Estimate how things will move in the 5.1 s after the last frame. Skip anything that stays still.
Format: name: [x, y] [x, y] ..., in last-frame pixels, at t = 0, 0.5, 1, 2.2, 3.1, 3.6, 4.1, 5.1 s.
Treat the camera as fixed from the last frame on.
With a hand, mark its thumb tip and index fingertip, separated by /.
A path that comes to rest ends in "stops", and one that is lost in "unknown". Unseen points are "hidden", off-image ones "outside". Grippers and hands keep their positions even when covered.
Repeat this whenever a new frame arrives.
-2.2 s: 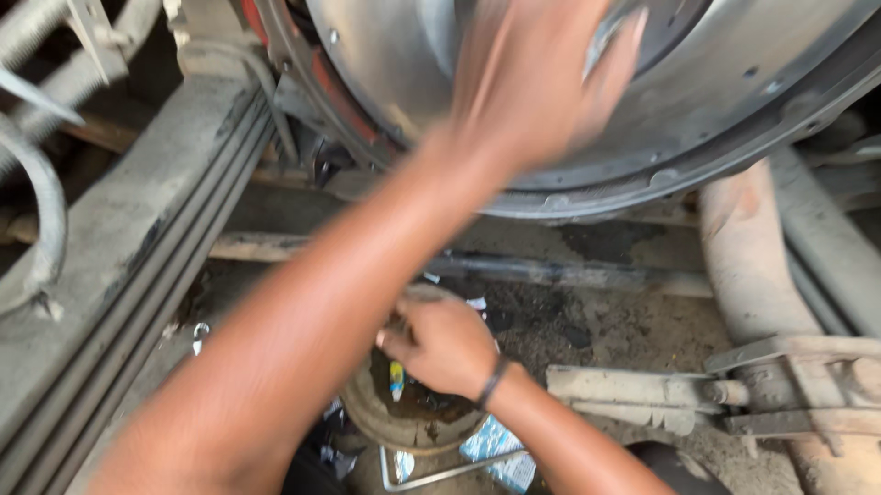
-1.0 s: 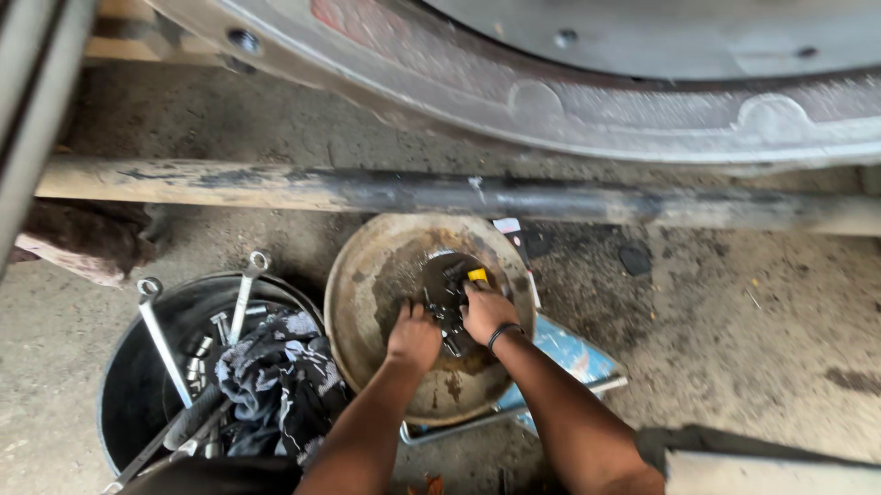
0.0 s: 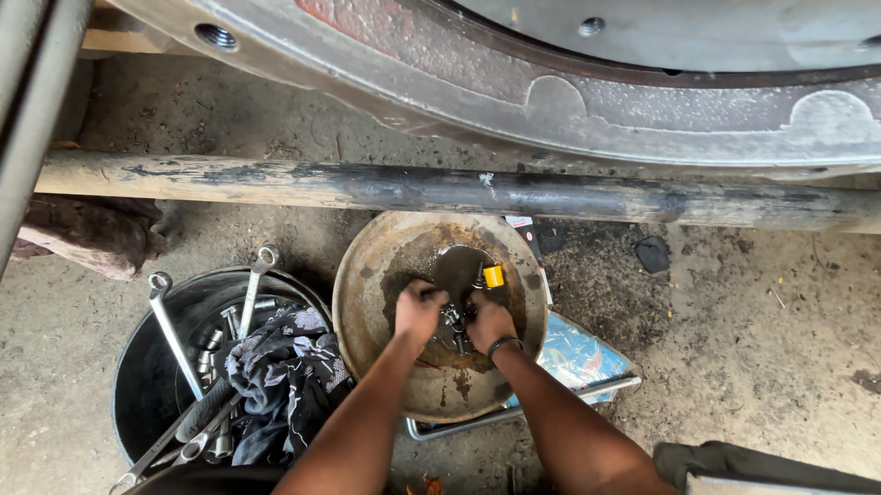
black tool bucket: [227, 378] [227, 378] [227, 378] [227, 378] [227, 378] [227, 378] [227, 378] outside
handful of dark bolts: [452, 316] [431, 290] [412, 322] [422, 319] [455, 398] [471, 438] [463, 454] [474, 453]
left hand: [441, 294]/[436, 292] [426, 264]/[440, 273] [422, 293]/[424, 304] [437, 292]/[435, 304] [475, 369]/[470, 350] [147, 404]/[99, 412] outside outside
right hand: [468, 319]/[470, 301] [432, 290]/[438, 273] [476, 304]/[469, 294] [469, 301]/[461, 288] [486, 325]/[471, 321] [474, 370]/[483, 381] [478, 379]/[484, 387] [484, 384]/[493, 385]

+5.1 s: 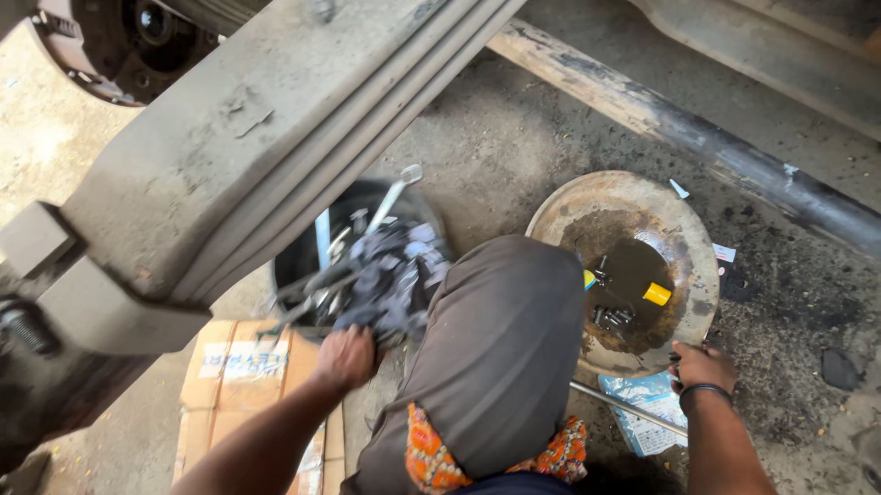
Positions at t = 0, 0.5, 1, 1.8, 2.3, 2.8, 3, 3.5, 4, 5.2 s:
round metal pan: [624, 272] [624, 272] [603, 262] [443, 171] [441, 177] [395, 218] stops
black tool bucket: [358, 264] [339, 300] [339, 300] [339, 300] [339, 300] hidden hidden hidden hidden hidden
handful of dark bolts: [677, 368] [675, 363] [671, 356] [650, 345] [619, 340] hidden hidden hidden hidden [685, 301]
left hand: [385, 352]/[364, 344] [447, 244]/[435, 247] [515, 263]/[510, 261] [415, 246]/[413, 246] [428, 232]/[427, 226] [371, 204]/[374, 204] [376, 204]/[383, 204] [411, 199]/[423, 199] [469, 205]/[486, 208] [708, 263]/[717, 277]
right hand: [674, 342]/[678, 349] [676, 337]/[678, 345] [677, 328]/[679, 333] [658, 315]/[658, 318] [621, 311]/[622, 315] [331, 266]/[339, 248] [296, 255]/[321, 246] [348, 237]/[369, 233] [446, 228]/[461, 234] unknown

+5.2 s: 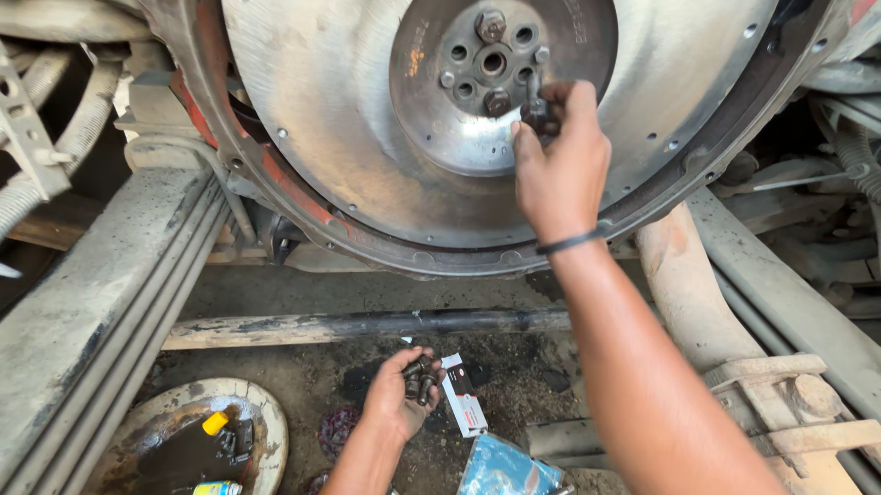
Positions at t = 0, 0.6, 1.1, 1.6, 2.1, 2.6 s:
dark hex bolt: [535, 104] [540, 85] [539, 88] [534, 87] [529, 85] [527, 78]
left hand: [415, 351]/[424, 355] [425, 354]/[435, 357] stops
right hand: [520, 124]/[549, 100] [530, 95]/[558, 75] [517, 71]/[551, 93] [519, 71]/[534, 100] [514, 68]/[546, 85] [512, 68]/[536, 88]

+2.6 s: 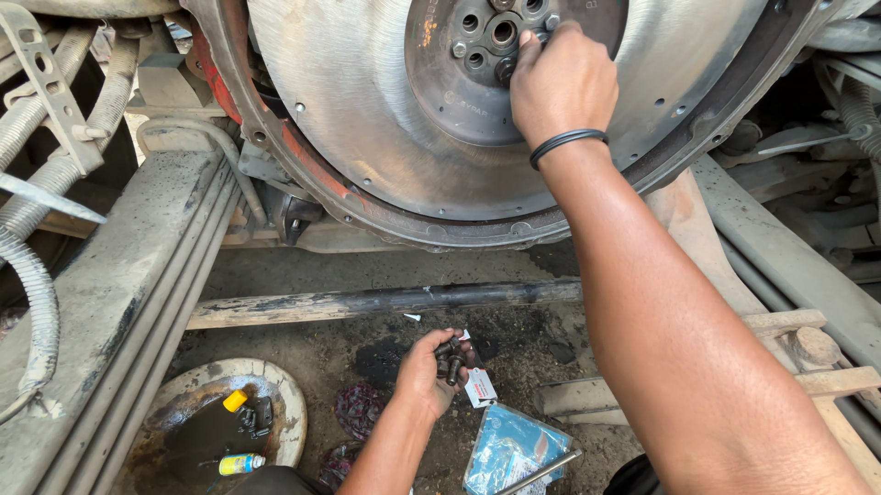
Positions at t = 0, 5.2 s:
handful of dark bolts: [450, 359] [438, 322]
left hand: [446, 331]/[457, 334] [432, 320]/[441, 292]
right hand: [527, 32]/[551, 52] [528, 44]/[527, 54]

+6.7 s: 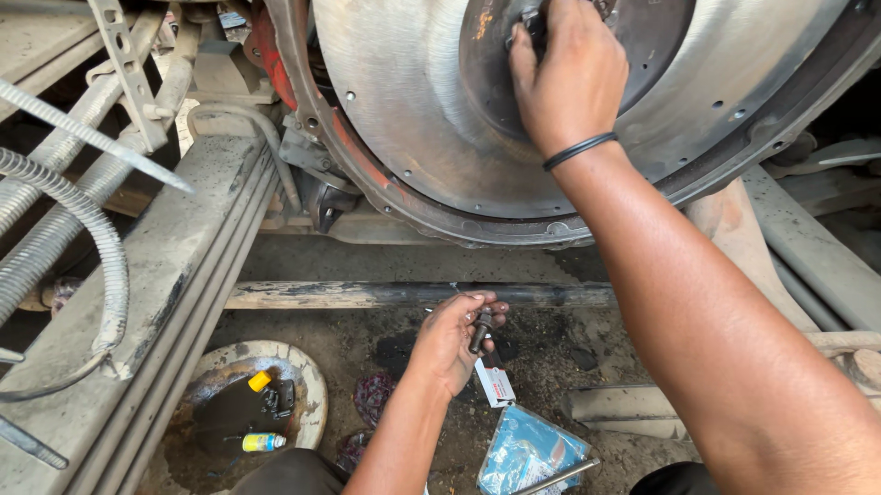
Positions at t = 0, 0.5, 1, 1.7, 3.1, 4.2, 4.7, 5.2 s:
dark hex bolt: [533, 25] [526, 20] [524, 19] [521, 24] hidden [514, 23] stops
dark hex bolt: hidden hidden hidden hidden hidden [519, 194] [514, 65] [514, 59]
left hand: [475, 299]/[488, 297] [477, 301]/[489, 301] [476, 303]/[487, 303] [474, 304]/[486, 305] [473, 302]/[484, 301] [444, 288]/[456, 285] [455, 298]/[461, 295] [465, 302]/[471, 304]
right hand: [522, 31]/[551, 15] [508, 27]/[544, 32] [511, 25]/[548, 42] [503, 35]/[541, 36] [500, 7]/[527, 24] [500, 212]/[516, 191] [505, 81]/[534, 70] [496, 67]/[536, 49]

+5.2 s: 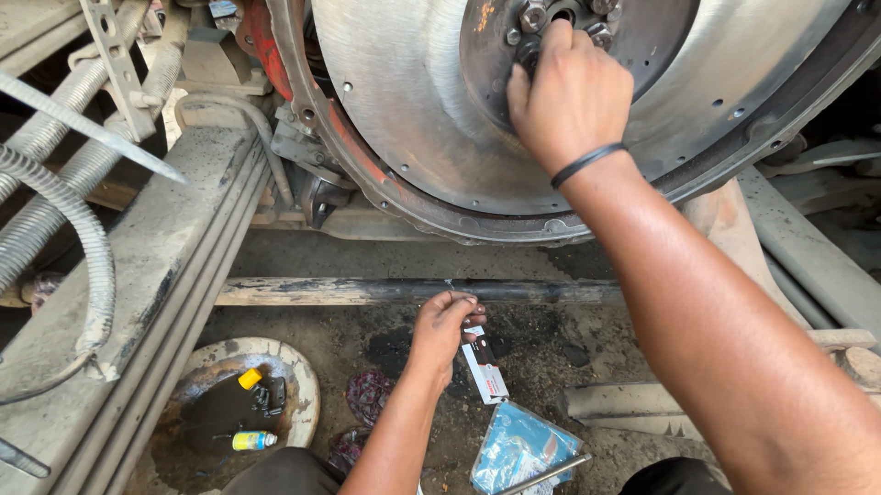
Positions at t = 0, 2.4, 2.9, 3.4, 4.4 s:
orange patterned rag: hidden outside outside [481, 323] [491, 292]
left hand: [469, 302]/[475, 304] [450, 291]/[453, 290] [408, 282]/[403, 279] [454, 325]/[474, 324] [490, 336]/[492, 321]

